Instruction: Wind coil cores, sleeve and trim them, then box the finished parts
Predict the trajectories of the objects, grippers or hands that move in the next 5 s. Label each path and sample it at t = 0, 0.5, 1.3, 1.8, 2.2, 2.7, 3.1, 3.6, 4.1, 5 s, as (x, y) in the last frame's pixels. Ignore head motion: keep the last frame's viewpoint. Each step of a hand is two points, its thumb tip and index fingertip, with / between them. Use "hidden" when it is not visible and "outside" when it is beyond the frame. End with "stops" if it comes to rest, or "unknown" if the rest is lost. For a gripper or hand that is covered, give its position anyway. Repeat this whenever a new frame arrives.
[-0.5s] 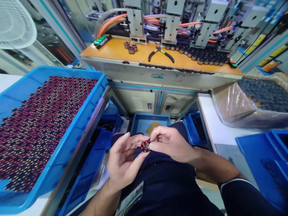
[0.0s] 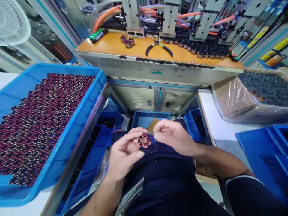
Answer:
small coil core wound with red wire: (144, 141) (150, 144) (155, 150) (151, 149) (153, 150) (153, 151) (151, 152) (147, 154) (151, 156) (154, 147)
left hand: (145, 151)/(142, 135) (150, 150)/(148, 139) (153, 155)/(155, 144) (149, 155)/(149, 143) (152, 156)/(152, 146) (152, 158)/(153, 147) (151, 161)/(151, 143) (149, 166)/(152, 148) (149, 168)/(156, 153) (153, 153)/(154, 144)
right hand: (151, 140)/(156, 137) (152, 137)/(157, 140) (153, 145)/(153, 139) (154, 139)/(158, 143) (158, 145)/(158, 150) (157, 146)/(158, 152) (158, 149)/(160, 155) (168, 160)/(170, 162) (160, 159)/(159, 156) (164, 148)/(162, 151)

